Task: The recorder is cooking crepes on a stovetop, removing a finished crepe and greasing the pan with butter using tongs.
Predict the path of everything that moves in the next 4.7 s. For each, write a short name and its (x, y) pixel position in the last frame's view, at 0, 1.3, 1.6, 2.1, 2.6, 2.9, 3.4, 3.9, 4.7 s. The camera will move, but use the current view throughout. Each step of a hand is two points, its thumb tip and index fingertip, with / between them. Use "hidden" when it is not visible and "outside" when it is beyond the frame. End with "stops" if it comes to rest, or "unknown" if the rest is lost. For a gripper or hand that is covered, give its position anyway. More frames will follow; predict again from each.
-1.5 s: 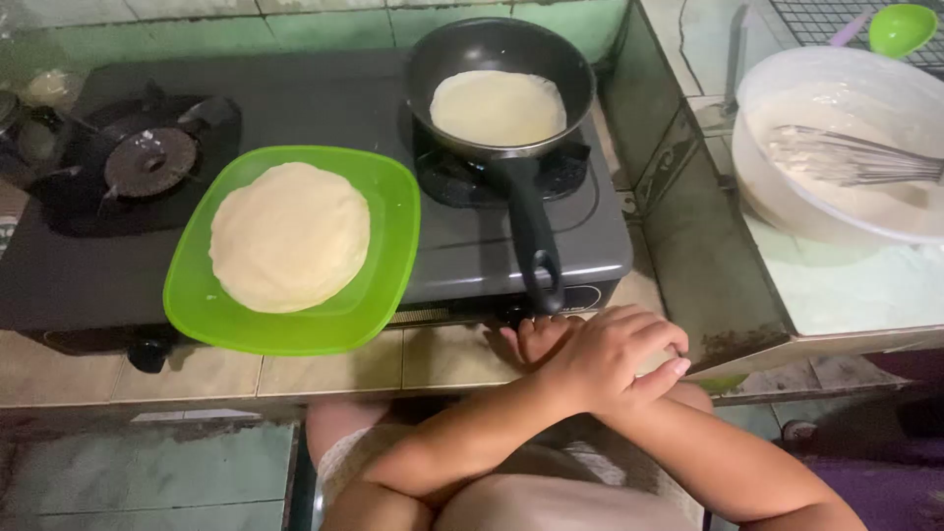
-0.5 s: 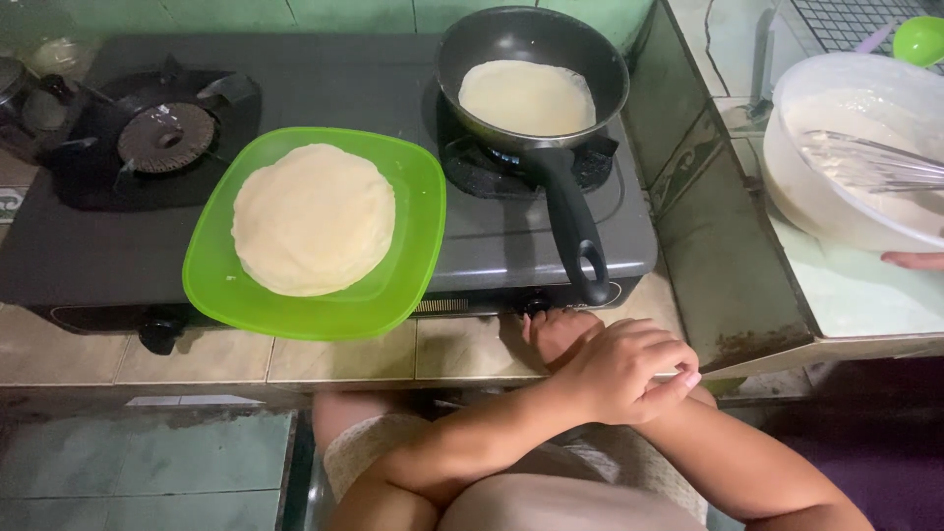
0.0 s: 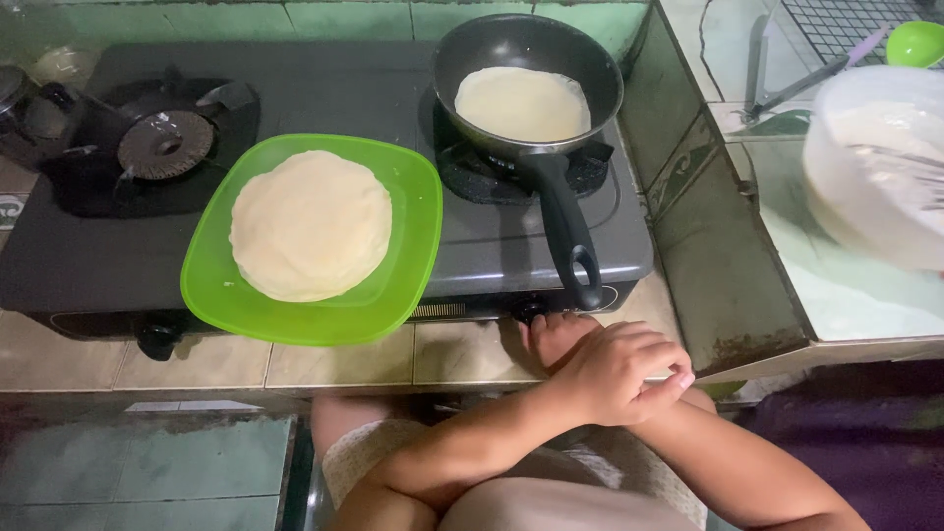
left hand: (687, 378)/(678, 376) (570, 316)/(575, 310) (513, 340)/(512, 345) (445, 372)/(447, 378) (441, 371)/(443, 375) (438, 369)/(442, 371) (445, 371)/(454, 356) (397, 348)/(366, 385) (239, 417)/(231, 370)
right hand: (522, 323)/(548, 333) (534, 344)/(530, 324) (529, 340)/(536, 334) (509, 334)/(531, 342) (508, 329)/(531, 342) (508, 328)/(532, 342) (557, 332)/(561, 325) (747, 313)/(752, 309) (640, 221)/(544, 276)

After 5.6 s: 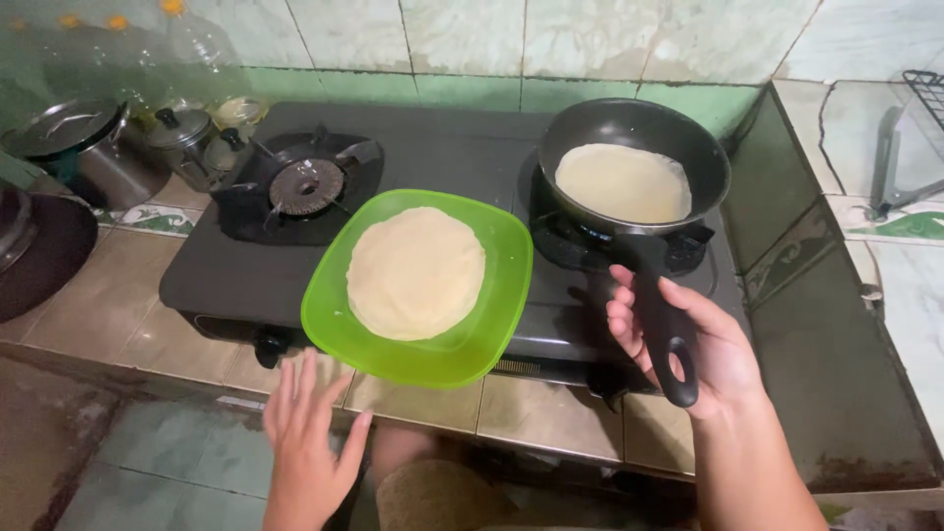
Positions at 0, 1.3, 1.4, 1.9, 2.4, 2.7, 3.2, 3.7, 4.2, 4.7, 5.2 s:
black frying pan: (633, 167) (639, 165) (636, 154) (529, 113) (381, 261) (399, 225) (480, 122) (648, 126) (671, 141) (891, 178) outside
thin pale crepe: (622, 183) (631, 182) (631, 172) (537, 110) (449, 222) (404, 279) stops
left hand: (368, 415)/(346, 376) (384, 405)/(362, 360) (370, 407)/(353, 365) (316, 438)/(306, 409) (247, 471)/(243, 450) (241, 477)/(236, 457) (250, 452)/(234, 430) (304, 406)/(291, 378) (302, 411)/(290, 382) (301, 408)/(289, 389) (321, 395)/(310, 376)
right hand: (670, 281)/(620, 269) (640, 287)/(618, 279) (626, 299)/(611, 285) (557, 322)/(555, 291) (545, 354)/(533, 304) (554, 343)/(546, 292) (567, 322)/(564, 279) (718, 315)/(682, 291) (733, 324)/(698, 301) outside/(906, 344) outside

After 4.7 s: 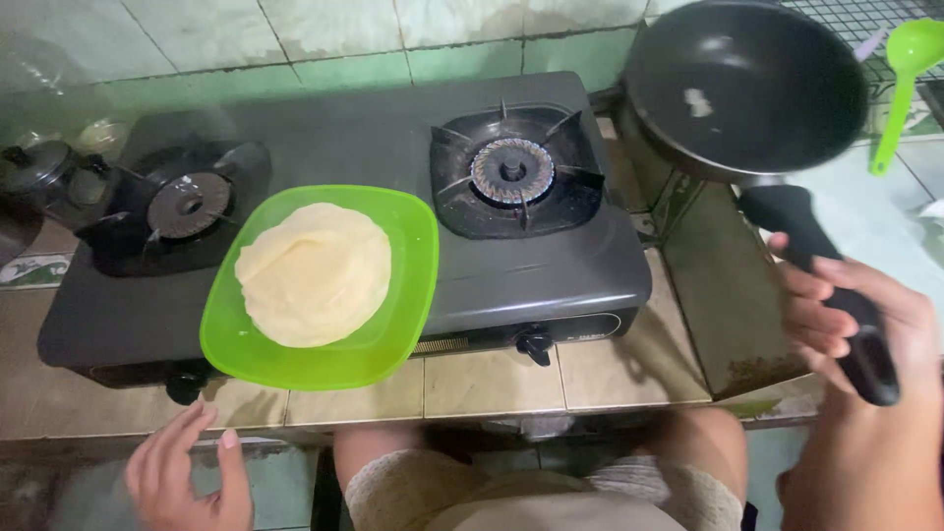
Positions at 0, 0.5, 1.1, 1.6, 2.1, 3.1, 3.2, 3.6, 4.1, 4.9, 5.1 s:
black frying pan: (745, 91) (838, 145) (842, 151) (771, 150) hidden hidden hidden hidden hidden hidden hidden
thin pale crepe: (313, 271) (313, 271) (313, 271) (313, 271) (313, 271) (289, 270) (286, 264) (274, 236) (255, 179) (307, 270) (315, 268)
left hand: (229, 437)/(210, 420) (248, 419)/(231, 402) (256, 416)/(239, 397) (248, 378)/(234, 356) (248, 320)/(230, 291) (248, 291)/(235, 266) (249, 284)/(237, 260) (226, 242)/(214, 222) (184, 173)/(184, 159) (242, 333)/(231, 294) (221, 288)/(225, 290)
right hand: (829, 265)/(777, 244) (931, 296)/(883, 282) (936, 304)/(869, 280) (801, 396)/(772, 406) (350, 326)/(333, 316) (290, 260)/(292, 254) (286, 250)/(289, 241) (287, 203)/(293, 196) (279, 137)/(283, 135) (340, 224)/(335, 215) (322, 218)/(318, 208)

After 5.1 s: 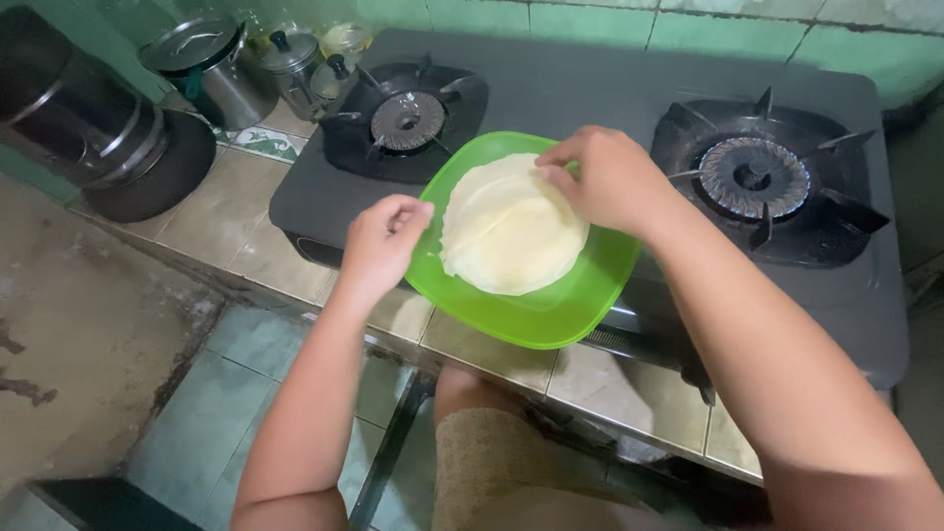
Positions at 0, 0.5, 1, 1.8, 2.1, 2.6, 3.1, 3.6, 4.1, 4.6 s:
thin pale crepe: (513, 223) (513, 227) (517, 224) (510, 193) (523, 201) (517, 222) (523, 236) (524, 232) (524, 217) (526, 218)
left hand: (425, 210)/(423, 212) (465, 196)/(469, 175) (473, 200)/(472, 191) (464, 136)/(464, 123) (473, 107)/(480, 118) (445, 212)/(445, 227) (467, 223)/(459, 210) (463, 221)/(453, 194) (460, 227)/(424, 186) (419, 199)/(413, 183)
right hand: (546, 177)/(543, 165) (516, 180)/(524, 176) (523, 165)/(527, 158) (542, 134)/(546, 136) (561, 129)/(566, 137) (509, 143)/(497, 137) (472, 186)/(479, 179) (485, 188)/(490, 182) (492, 149)/(490, 143) (529, 136)/(530, 133)

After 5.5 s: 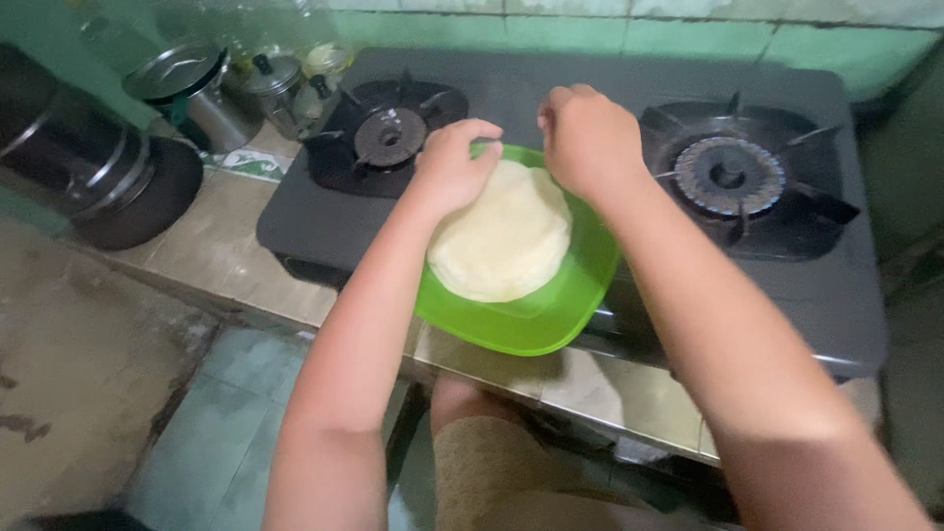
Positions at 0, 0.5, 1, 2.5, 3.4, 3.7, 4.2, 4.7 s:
left hand: (498, 155)/(497, 138) (780, 306)/(793, 297) outside (917, 428)/(928, 418) (913, 432)/(925, 423) (912, 432)/(923, 421) (923, 428)/(933, 419) outside
right hand: (550, 122)/(553, 121) outside outside outside outside outside outside outside

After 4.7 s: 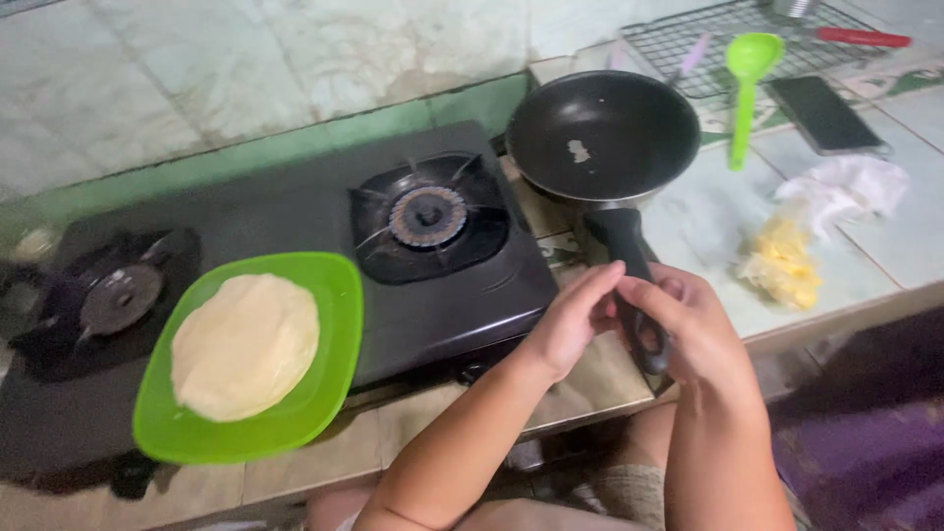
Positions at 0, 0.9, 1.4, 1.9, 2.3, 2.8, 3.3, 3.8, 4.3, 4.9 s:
black frying pan: (603, 139) (413, 188) (402, 189) (412, 184) stops
clear plastic bag of butter: (782, 263) (782, 263) (782, 263) (744, 245) (676, 252) (640, 243) (648, 269) (647, 268) (638, 280) (694, 250)
left hand: (604, 270)/(616, 288) (436, 301)/(456, 299) (407, 303)/(448, 283) (538, 331)/(579, 344) (637, 268)/(670, 257) (629, 264)/(642, 238) (617, 267)/(631, 242) (597, 260)/(618, 237) (590, 264)/(616, 239) (647, 246)/(649, 232)
right hand: (629, 281)/(617, 291) (444, 303)/(441, 316) (636, 240)/(672, 231) (710, 257)/(769, 247) (693, 257)/(711, 243) (661, 288)/(667, 259) (724, 257)/(711, 257) (758, 253)/(735, 252) (757, 276)/(721, 255) (805, 243)/(747, 242)

